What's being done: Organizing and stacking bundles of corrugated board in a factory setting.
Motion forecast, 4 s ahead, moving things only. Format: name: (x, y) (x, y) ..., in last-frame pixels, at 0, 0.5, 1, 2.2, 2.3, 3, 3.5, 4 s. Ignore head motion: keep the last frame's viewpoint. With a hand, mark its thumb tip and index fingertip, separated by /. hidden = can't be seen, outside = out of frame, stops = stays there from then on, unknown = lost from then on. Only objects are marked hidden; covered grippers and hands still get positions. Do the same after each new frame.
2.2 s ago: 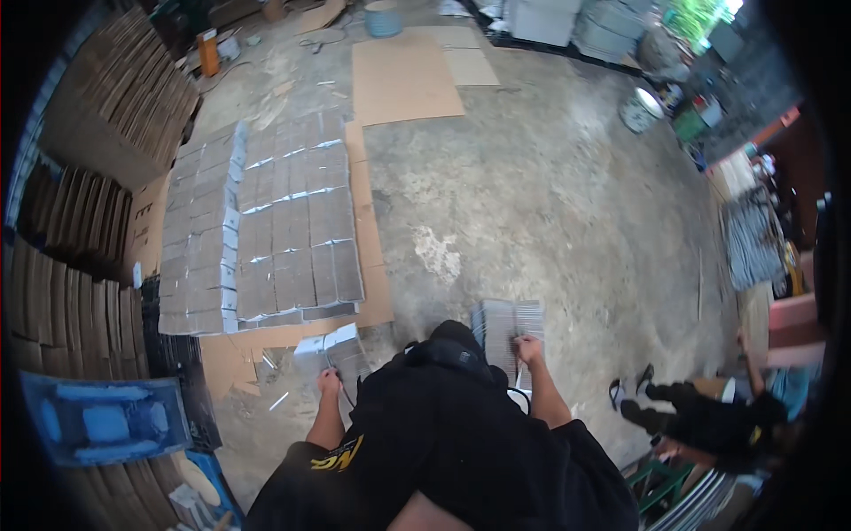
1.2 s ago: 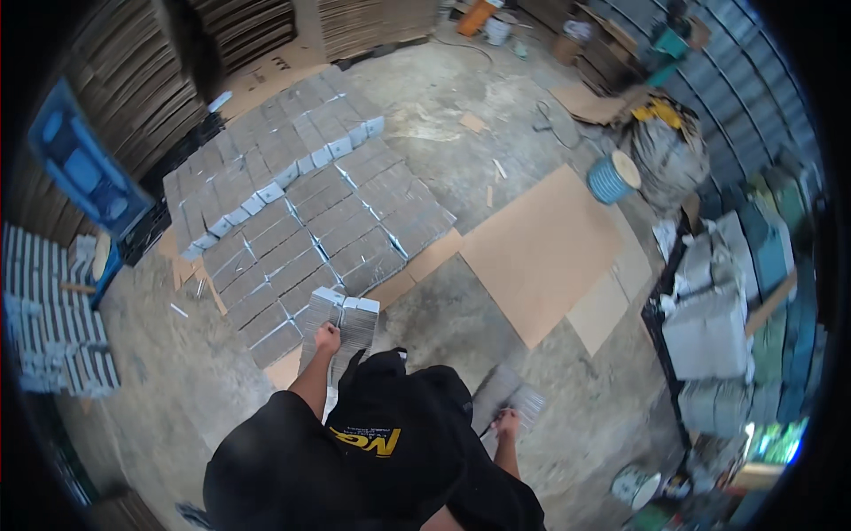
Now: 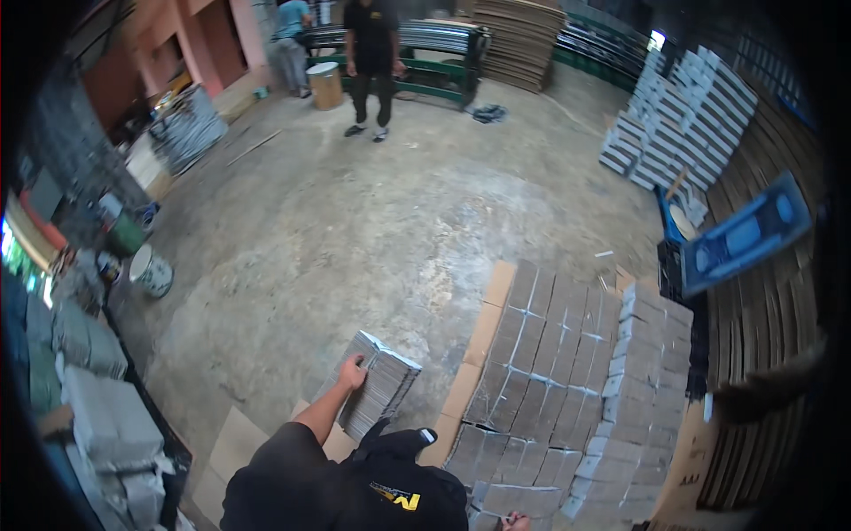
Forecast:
strapped bundle of corrugated board: (379, 385) (395, 419) (538, 444) (572, 452) stops
strapped bundle of corrugated board: (512, 507) (543, 495) (561, 490) stops
left hand: (367, 369)/(363, 356) (392, 401)/(391, 378) (539, 444)/(555, 427) (581, 453)/(594, 436) (582, 455)/(594, 438) (572, 444)/(586, 429) (563, 442)/(551, 426) (554, 441)/(541, 429)
right hand: (526, 519)/(522, 514) (539, 496)/(537, 496) (553, 487)/(553, 488) (564, 503)/(563, 505) (563, 506)/(562, 508) (563, 511)/(555, 507) (574, 509)/(562, 510) (549, 521)/(541, 517)

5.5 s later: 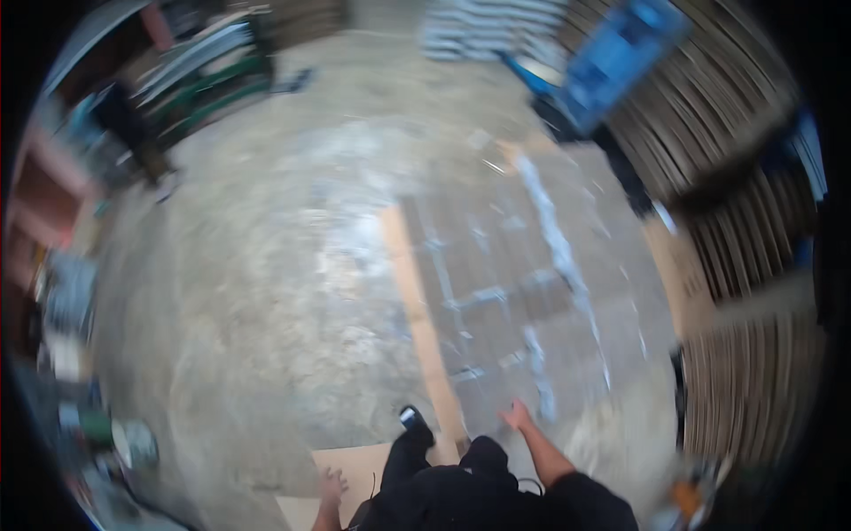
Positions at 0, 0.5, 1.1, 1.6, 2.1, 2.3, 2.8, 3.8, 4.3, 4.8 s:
strapped bundle of corrugated board: hidden hidden (480, 5) (480, 5) (480, 5) (480, 5) (480, 5) (486, 6) (460, 35) (376, 63)
left hand: (339, 473)/(329, 467) (296, 323)/(297, 319) (287, 238)/(288, 240) (339, 75)/(338, 77) (370, 61)/(371, 63) (382, 47)/(383, 48) outside outside outside outside
right hand: (500, 412)/(514, 394) (430, 303)/(435, 294) (375, 109)/(380, 108) (433, 134)/(436, 137) (450, 47)/(452, 48) (445, 18)/(447, 20) outside outside (457, 22)/(459, 26) (375, 53)/(372, 55)

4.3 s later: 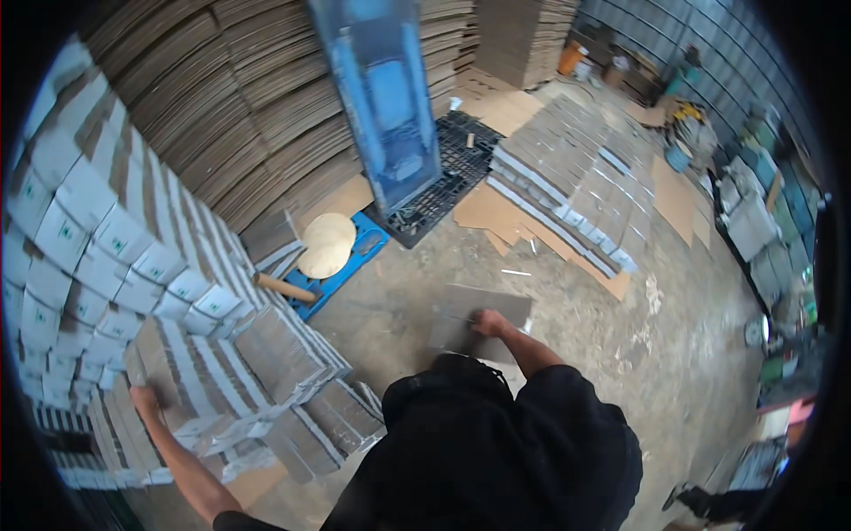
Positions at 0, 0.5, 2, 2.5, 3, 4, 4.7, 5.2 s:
strapped bundle of corrugated board: (481, 323) (580, 407) (708, 342) (693, 211) (634, 169) (628, 161) (621, 162) (619, 163)
strapped bundle of corrugated board: (166, 376) (240, 399) (632, 300) (653, 282) (698, 287) (666, 222) (661, 213) (614, 181)
left hand: (152, 377)/(151, 378) (217, 390)/(216, 408) (651, 292)/(643, 293) (671, 279)/(669, 284) (707, 274)/(708, 277) (674, 212)/(677, 215) (664, 204)/(667, 205) (624, 178)/(624, 179)
right hand: (484, 330)/(487, 322) (589, 409)/(592, 409) (708, 341)/(709, 344) (695, 214)/(694, 213) (639, 165)/(635, 162) (640, 171)/(641, 166) (628, 170)/(627, 176) (629, 168)/(627, 176)

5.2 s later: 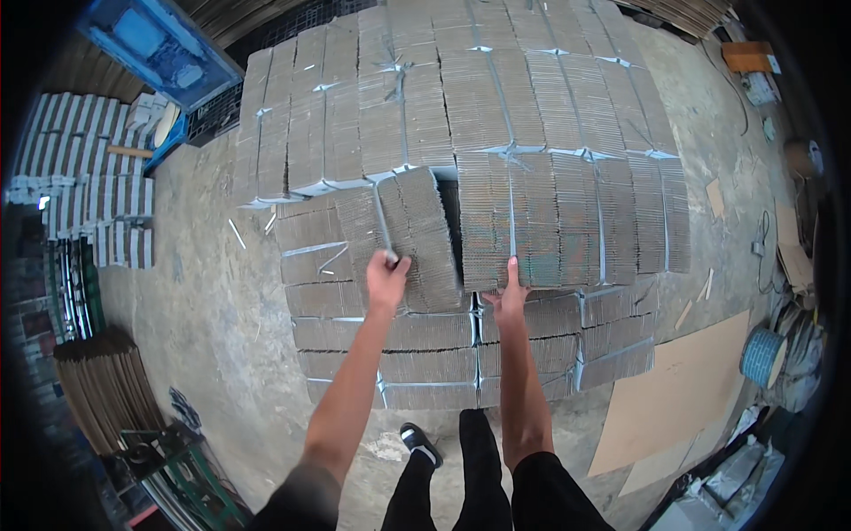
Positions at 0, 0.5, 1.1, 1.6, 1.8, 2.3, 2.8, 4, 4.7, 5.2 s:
strapped bundle of corrugated board: (509, 220) (520, 222) (526, 227) (528, 225) (520, 224) (517, 217) stops
strapped bundle of corrugated board: (402, 242) (411, 239) (424, 246) (427, 242) (421, 240) (425, 237) (427, 233) (433, 228) stops
left hand: (412, 263)/(399, 265) (433, 259)/(421, 244) (398, 218)/(379, 200) (375, 293)/(362, 289) (403, 278)/(410, 268) (413, 284)/(426, 280) (433, 273)/(445, 270) outside (179, 420)/(184, 406) (163, 384)/(170, 384)
right hand: (518, 262)/(526, 270) (521, 262)/(524, 259) (522, 269)/(524, 263) (527, 267)/(528, 267) (519, 266)/(521, 264) (592, 274)/(583, 274) (599, 285)/(589, 280) (444, 426)/(443, 411) (281, 398)/(295, 388) (134, 320)/(140, 305)

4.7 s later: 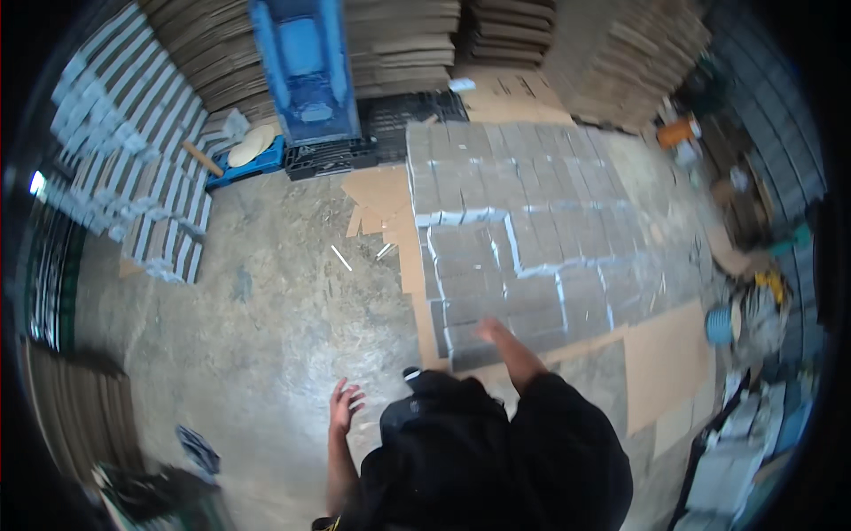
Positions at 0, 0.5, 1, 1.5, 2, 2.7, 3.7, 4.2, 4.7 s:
strapped bundle of corrugated board: hidden hidden hidden (106, 181) (106, 181) (107, 186) (142, 379) (135, 362) (139, 368)
left hand: (351, 390)/(345, 380) (253, 391)/(259, 394) (169, 266)/(178, 266) (133, 293)/(134, 294) (89, 187)/(88, 186) (101, 186)/(101, 188) (78, 177)/(79, 176) (84, 171)/(84, 170) (82, 170)/(83, 171)
right hand: (471, 334)/(477, 326) (289, 287)/(295, 276) (296, 280)/(312, 278) (175, 225)/(182, 220) (180, 272)/(189, 269) (112, 228)/(119, 224) (140, 371)/(142, 375) (126, 354)/(125, 356) (130, 352)/(134, 362)

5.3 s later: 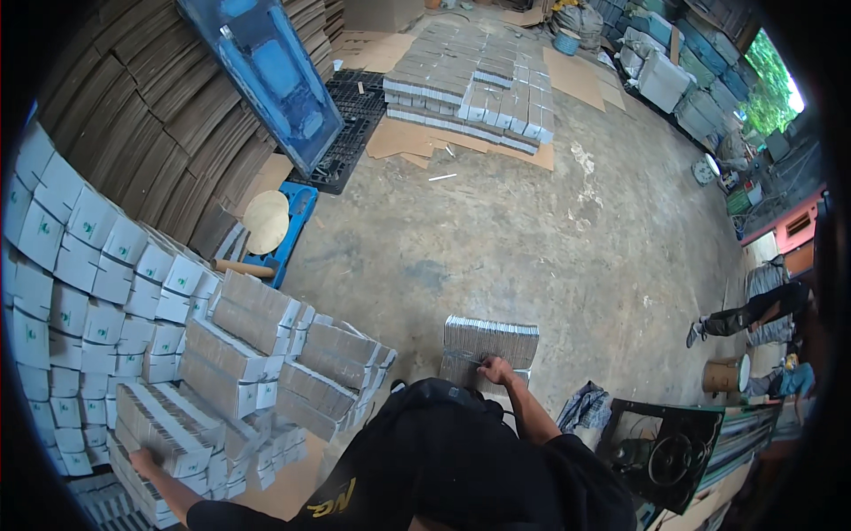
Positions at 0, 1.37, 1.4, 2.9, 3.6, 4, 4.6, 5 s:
strapped bundle of corrugated board: (489, 353) (471, 304) (466, 305) (489, 327) (470, 321) (460, 326) (461, 297) (433, 314)
left hand: (134, 443)/(136, 450) (147, 457)/(146, 458) (148, 460)/(146, 460) (135, 450)/(137, 453) (144, 460)/(141, 454) (143, 461)/(138, 459) (149, 446)/(148, 449) (125, 458)/(119, 455)
right hand: (478, 370)/(484, 367) (459, 324)/(468, 317) (456, 324)/(464, 317) (476, 343)/(487, 341) (459, 338)/(468, 336) (459, 346)/(456, 342) (447, 315)/(448, 313) (435, 335)/(438, 331)

